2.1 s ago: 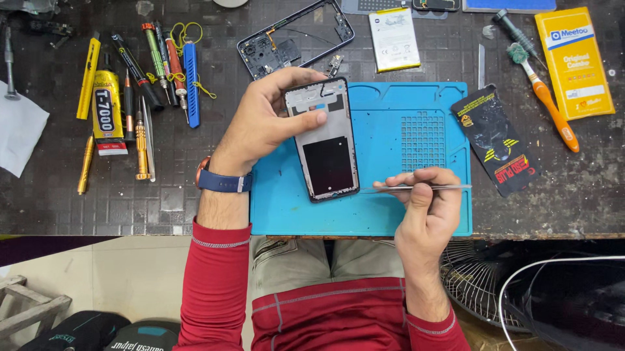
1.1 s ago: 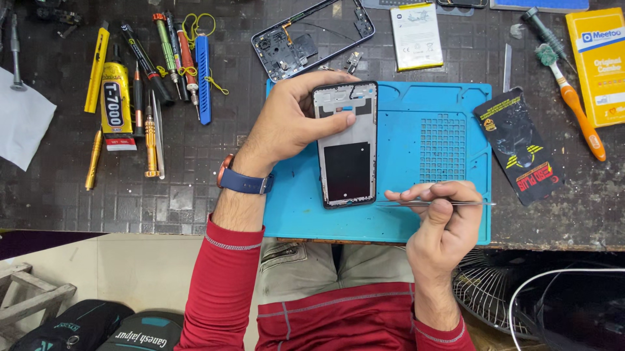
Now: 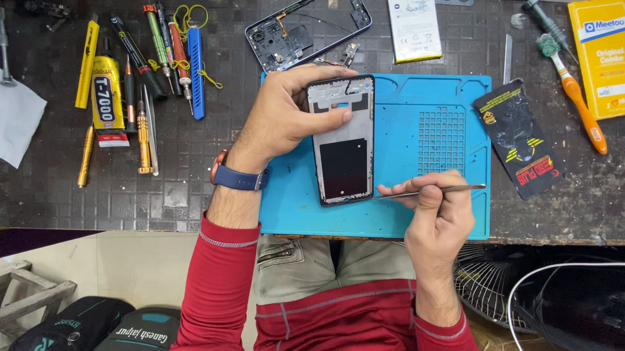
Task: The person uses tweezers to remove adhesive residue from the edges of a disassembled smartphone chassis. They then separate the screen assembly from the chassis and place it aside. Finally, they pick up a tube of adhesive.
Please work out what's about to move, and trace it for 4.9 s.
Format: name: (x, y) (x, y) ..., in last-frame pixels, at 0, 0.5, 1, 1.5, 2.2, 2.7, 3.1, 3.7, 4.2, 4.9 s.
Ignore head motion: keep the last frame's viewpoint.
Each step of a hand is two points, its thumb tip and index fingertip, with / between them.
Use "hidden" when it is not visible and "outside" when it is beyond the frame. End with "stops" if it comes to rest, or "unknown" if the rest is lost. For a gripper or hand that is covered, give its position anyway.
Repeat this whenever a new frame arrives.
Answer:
metal tweezers: (430, 192) (422, 185) (424, 189) (431, 204) (428, 196) (422, 194) (419, 199) (422, 207) (421, 214) (415, 215)
right hand: (428, 183)/(417, 182) (420, 176)/(409, 176) (396, 194)/(403, 181) (398, 202)/(410, 195) (398, 197)/(403, 192) (394, 197)/(396, 191) (390, 200)/(395, 195) (390, 203)/(398, 197) (388, 208)/(397, 203) (383, 209)/(392, 205)

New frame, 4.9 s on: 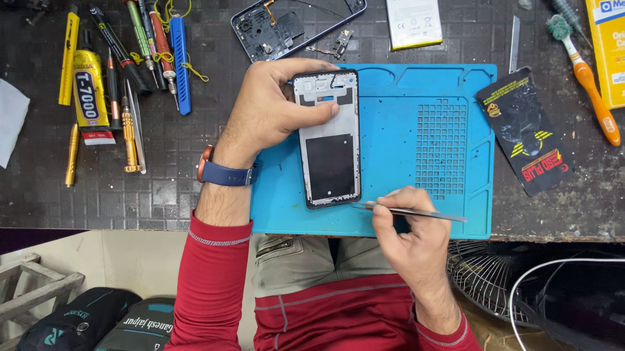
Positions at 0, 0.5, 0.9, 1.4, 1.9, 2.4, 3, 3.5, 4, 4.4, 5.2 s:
metal tweezers: (410, 212) (414, 215) (409, 212) (432, 214) (365, 243) (338, 245) (357, 216) (350, 241) (347, 248) (350, 245) (467, 193)
left hand: (334, 110)/(335, 73) (334, 110)/(336, 75) (334, 111)/(335, 75) (334, 107)/(334, 77) (329, 103)/(329, 82) (329, 105)/(329, 84) (330, 110)/(335, 86) (329, 107)/(330, 88) (322, 102)/(317, 86) (324, 99)/(318, 85) (339, 103)/(342, 73)
right hand: (377, 206)/(387, 202) (379, 205)/(390, 202) (373, 207)/(378, 204) (410, 214)/(396, 215) (333, 226)/(338, 213) (323, 225)/(327, 218) (338, 219)/(339, 215) (332, 225)/(337, 219) (334, 221)/(336, 217) (336, 217)/(340, 216) (454, 189)/(445, 203)

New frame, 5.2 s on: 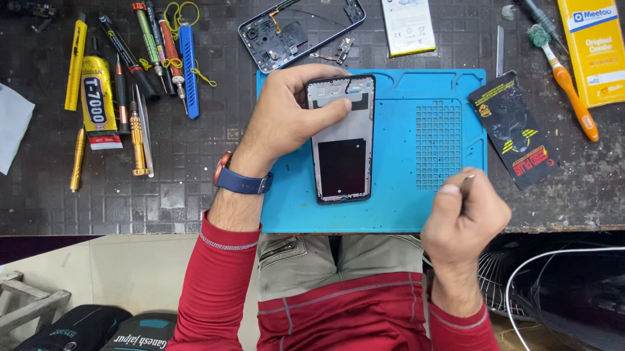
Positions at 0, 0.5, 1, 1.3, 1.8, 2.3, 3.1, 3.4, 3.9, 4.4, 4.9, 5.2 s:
silver and black phone chassis: (342, 139) (351, 158) (343, 169) (356, 166) (360, 157) (352, 183) (381, 161) (353, 188) (364, 178) (356, 174) (357, 146) (354, 128)
metal tweezers: (467, 185) outside outside outside outside outside outside outside outside outside outside outside
left hand: (346, 104)/(347, 78) (357, 118)/(367, 95) (347, 103)/(348, 105) (326, 116)/(337, 101) (319, 131)/(347, 110) (337, 141)/(349, 145) (339, 164)/(356, 144) (328, 201)/(351, 179) (338, 193)/(359, 152) (343, 178)/(349, 162) (332, 144)/(357, 99) (328, 137)/(350, 93)
right hand: (455, 181)/(447, 197) (517, 7)/(518, 23) (534, 8)/(531, 35) (546, 1)/(542, 28) (578, 15)/outside (558, 15)/outside (546, 12)/(546, 5) (542, 12)/(540, 8) (537, 14)/(536, 8) (531, 14)/(531, 10) (528, 16)/(526, 13) (526, 17)/(524, 14)

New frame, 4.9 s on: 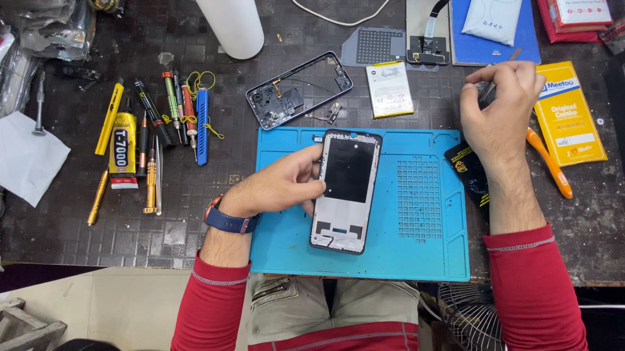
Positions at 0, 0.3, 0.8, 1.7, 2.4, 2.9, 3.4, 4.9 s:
silver and black phone chassis: (346, 191) (342, 176) (338, 154) (329, 173) (335, 163) (329, 166) (329, 168) (319, 169)
phone screen assembly with flex cable: (428, 20) (428, 20) (428, 20) (428, 20) (422, 30) (434, 34) (437, 57) (452, 111)
left hand: (324, 188)/(345, 154) (321, 182)/(339, 149) (316, 165)/(328, 132) (312, 173)/(352, 153) (332, 158)/(355, 137) (321, 147)/(354, 150) (320, 145)/(353, 156) (267, 124)/(331, 119)
right hand: (477, 97)/(475, 95) (476, 98)/(474, 96) (470, 102)/(470, 98) (464, 104)/(468, 93) (447, 61)/(446, 54) (475, 47)/(476, 40) (467, 56)/(469, 56) (484, 122)/(429, 117)

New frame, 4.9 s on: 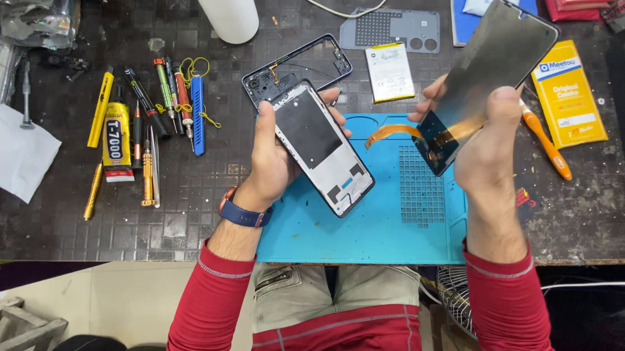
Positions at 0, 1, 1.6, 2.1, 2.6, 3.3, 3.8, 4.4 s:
silver and black phone chassis: (321, 149) (330, 147) (329, 147) (333, 148) (330, 144) (331, 165) (339, 173) (339, 171)
phone screen assembly with flex cable: (485, 86) (412, 128) (401, 138) (407, 141) (390, 141) (381, 161) (380, 166) (376, 168)
left hand: (262, 100)/(334, 92) (331, 141)/(328, 107) (322, 141)/(327, 105) (342, 172)/(336, 110) (338, 205)/(338, 113) (354, 223)/(352, 132) (362, 225)/(361, 140) (363, 223)/(357, 137)
right hand: (513, 94)/(444, 87) (403, 175)/(425, 110) (393, 181)/(415, 114) (387, 204)/(414, 118) (366, 201)/(400, 116) (358, 202)/(401, 121) (355, 203)/(399, 127) (352, 201)/(395, 128)

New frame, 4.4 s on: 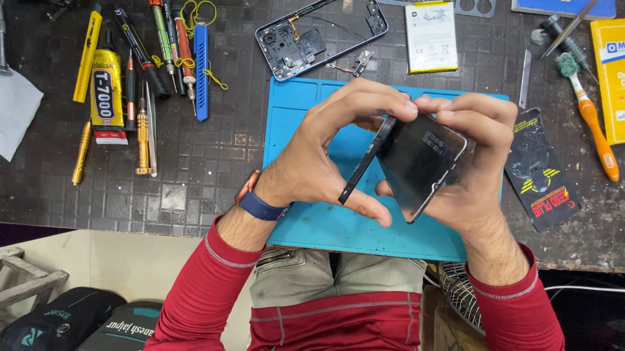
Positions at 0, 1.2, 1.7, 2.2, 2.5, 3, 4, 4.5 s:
silver and black phone chassis: (367, 159) (366, 161) (361, 160) (366, 166) (356, 135) (354, 156) (395, 163) (400, 154)
phone screen assembly with flex cable: (420, 164) (370, 163) (366, 162) (371, 168) (362, 136) (355, 156) (395, 163) (400, 154)
left hand: (388, 223)/(397, 119) (387, 228)/(400, 114) (387, 224)/(395, 114) (390, 227)/(402, 122) (384, 188)/(389, 101) (352, 127)/(395, 107) (380, 117)/(376, 140) (382, 116)/(377, 138)
right hand: (374, 192)/(448, 112) (349, 179)/(409, 118) (351, 169)/(402, 121) (344, 173)/(383, 150) (346, 169)/(378, 144) (436, 145)/(435, 112) (452, 106)/(442, 107) (460, 111)/(448, 114)

